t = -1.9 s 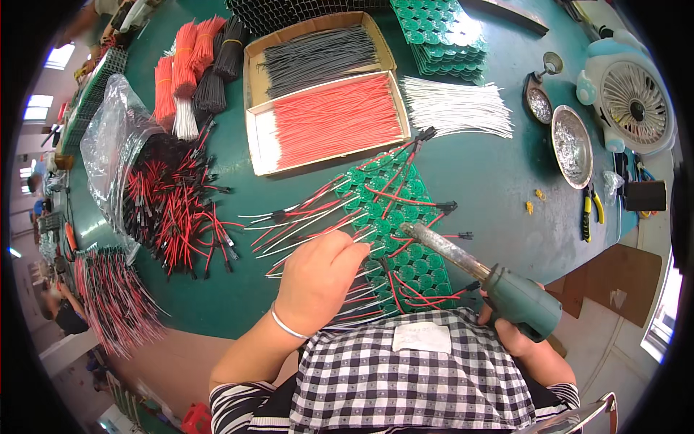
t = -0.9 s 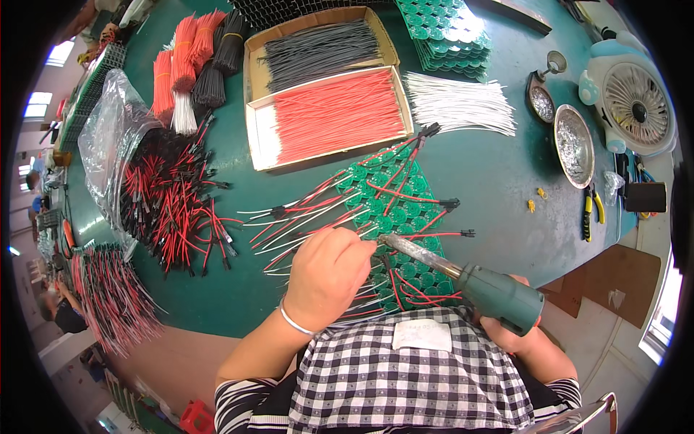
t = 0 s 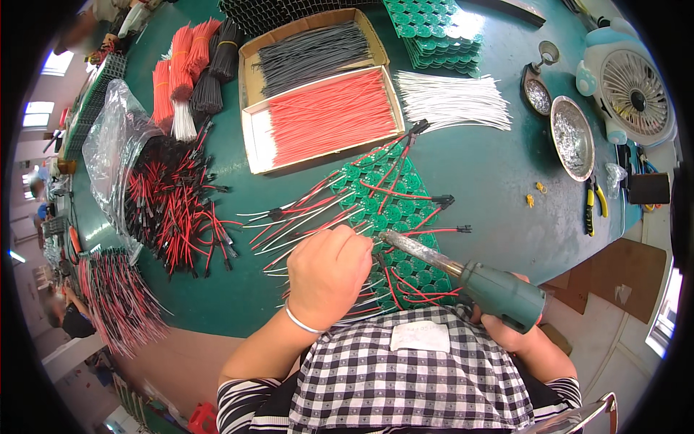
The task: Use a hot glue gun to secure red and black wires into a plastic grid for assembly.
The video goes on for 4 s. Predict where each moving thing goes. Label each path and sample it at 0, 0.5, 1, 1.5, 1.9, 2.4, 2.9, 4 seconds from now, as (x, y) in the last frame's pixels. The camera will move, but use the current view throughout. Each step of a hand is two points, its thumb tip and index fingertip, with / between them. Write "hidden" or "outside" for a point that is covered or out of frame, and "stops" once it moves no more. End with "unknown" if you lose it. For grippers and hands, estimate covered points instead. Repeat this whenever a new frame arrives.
green soldering gun: (491, 290) (506, 288) (521, 225) (505, 194) (579, 204) (593, 177) (586, 184) (585, 189)
green circuit board panel with wires: (397, 222) (397, 222) (397, 222) (384, 206) (397, 189) (398, 216) stops
red and black connector wire: (377, 254) (378, 255) (377, 248) (346, 238) (319, 229) stops
red and black connector wire: hidden hidden hidden hidden hidden hidden (191, 237) (255, 270)
left hand: (363, 248)/(364, 246) (363, 249)/(364, 246) (364, 236)/(360, 230) (400, 279)/(412, 264) (417, 268)/(435, 238) (227, 179)/(219, 181) (178, 212)/(175, 206) (253, 243)/(242, 246)
right hand: (480, 314)/(469, 295) (484, 315)/(475, 295) (510, 277)/(495, 217) (492, 227)/(481, 176) (560, 224)/(558, 178) (575, 214)/(566, 160) (568, 217)/(557, 168) (566, 227)/(557, 178)

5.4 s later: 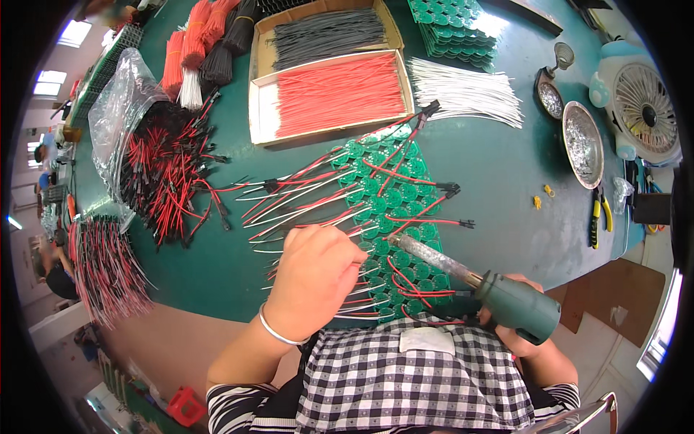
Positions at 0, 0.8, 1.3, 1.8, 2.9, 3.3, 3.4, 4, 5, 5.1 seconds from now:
green soldering gun: (507, 301) (506, 292) (500, 291) (492, 288) (513, 280) (502, 283) (500, 283) (495, 282) (546, 261) (550, 267)
green circuit board panel with wires: (398, 219) (398, 219) (398, 219) (398, 219) (398, 219) (398, 219) (398, 219) (398, 219) (399, 208) (403, 205)
red and black connector wire: (361, 271) (352, 274) (352, 276) (361, 278) (346, 277) (351, 277) (352, 277) (356, 275) (335, 232) (335, 232)
left hand: (351, 261)/(360, 258) (346, 247)/(357, 234) (351, 254)/(362, 243) (352, 258)/(366, 243) (350, 258)/(365, 232) (352, 258)/(363, 240) (352, 258)/(363, 240) (354, 257)/(364, 242) (370, 310)/(380, 275) (379, 307)/(389, 270)
right hand: (487, 321)/(481, 311) (488, 314)/(481, 302) (483, 317)/(475, 297) (483, 306)/(474, 295) (496, 298)/(488, 293) (489, 305)/(481, 296) (487, 306)/(479, 295) (484, 309)/(475, 292) (532, 294)/(526, 253) (536, 302)/(526, 258)

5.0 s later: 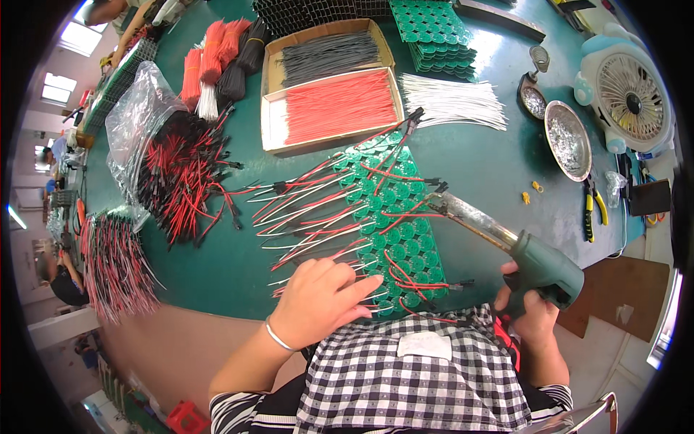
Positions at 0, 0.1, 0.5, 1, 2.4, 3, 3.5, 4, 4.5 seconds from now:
green soldering gun: (540, 261) (544, 266) (523, 303) (497, 309) (504, 313) (494, 312) (492, 308) (495, 307) (566, 256)
left hand: (368, 316)/(377, 281) (377, 314)/(385, 277) (362, 276)/(377, 254) (371, 262)/(379, 253) (370, 263)/(379, 257) (366, 263)/(375, 256) (365, 264)/(374, 256) (367, 262)/(375, 256) (378, 263)/(382, 251)
right hand: (527, 294)/(519, 255) (531, 301)/(520, 260) (500, 329)/(488, 300) (477, 327)/(473, 314) (481, 336)/(479, 315) (474, 335)/(473, 315) (477, 335)/(473, 312) (481, 329)/(479, 305) (554, 284)/(542, 257)

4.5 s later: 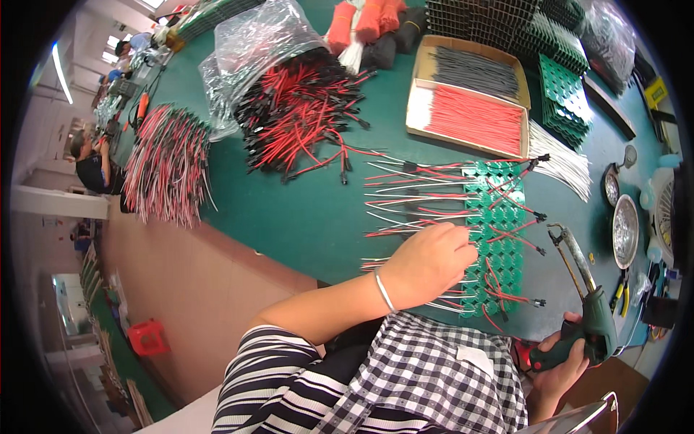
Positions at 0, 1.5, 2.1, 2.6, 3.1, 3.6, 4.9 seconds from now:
green soldering gun: (596, 320) (521, 367) (515, 358) (527, 365) (517, 355) (631, 328) (541, 357)
red and black connector wire: (316, 166) (462, 279) (460, 280) (460, 278) (460, 277) hidden hidden
left hand: (457, 269)/(467, 260) (447, 280)/(464, 276) stops
right hand: (581, 339)/(578, 316) (498, 379)/(503, 361) (497, 371)/(505, 355) (502, 376)/(507, 359) (499, 369)/(507, 353) (613, 341)/(620, 324) (515, 369)/(517, 356)

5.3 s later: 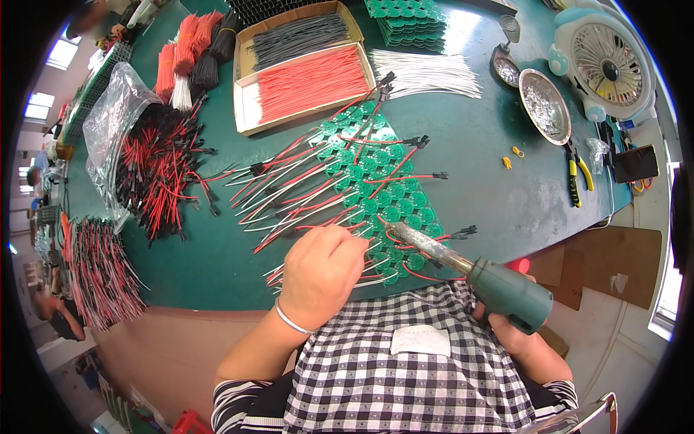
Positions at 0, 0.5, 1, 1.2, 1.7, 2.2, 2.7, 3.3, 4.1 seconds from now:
green soldering gun: (500, 289) (488, 288) (487, 290) (500, 285) (531, 255) (535, 256) (533, 246) (537, 249) (517, 304)
red and black connector wire: hidden hidden hidden hidden hidden (196, 197) (188, 217) (211, 228) (382, 261)
red and black connector wire: hidden hidden hidden hidden hidden (205, 183) (205, 204) (209, 212) (209, 212)
left hand: (355, 252)/(361, 245) (356, 251)/(360, 244) (357, 251)/(362, 244) (359, 250)/(364, 244) (359, 248)/(360, 240) (186, 181)/(187, 168) (175, 223)/(178, 206) (218, 238)/(204, 234) (363, 269)/(374, 259)
right hand: (481, 314)/(475, 300) (474, 314)/(470, 293) (473, 313)/(467, 296) (480, 306)/(473, 293) (516, 290)/(501, 256) (521, 282)/(504, 255) (520, 270)/(505, 246) (521, 276)/(507, 246) (492, 321)/(485, 313)

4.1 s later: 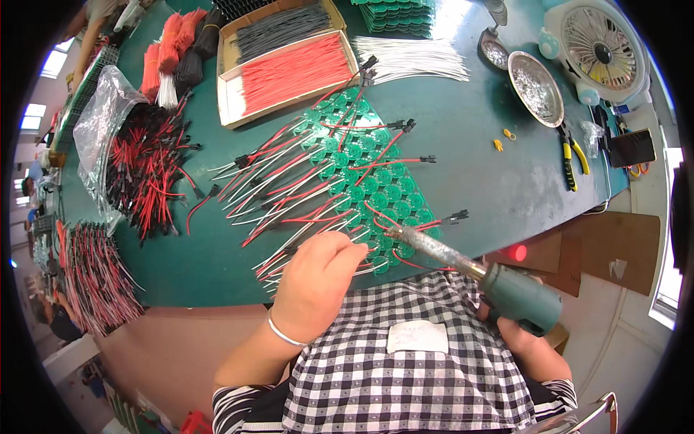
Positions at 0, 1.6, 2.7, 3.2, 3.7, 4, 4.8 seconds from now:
green soldering gun: (513, 293) (492, 293) (530, 273) (538, 258) (534, 264) (537, 270) (541, 261)
red and black connector wire: (196, 207) (196, 207) (196, 207) (201, 203) (202, 202) (176, 195) (218, 240)
left hand: (352, 260)/(363, 249) (354, 254)/(357, 249) (361, 250)/(360, 247) (196, 222)/(190, 215) (188, 214)/(184, 211) (173, 208)/(169, 206) (184, 221)/(183, 215)
right hand: (488, 310)/(480, 303) (477, 313)/(471, 298) (497, 294)/(487, 267) (519, 288)/(503, 251) (513, 294)/(508, 252) (519, 296)/(505, 255) (523, 294)/(505, 249)

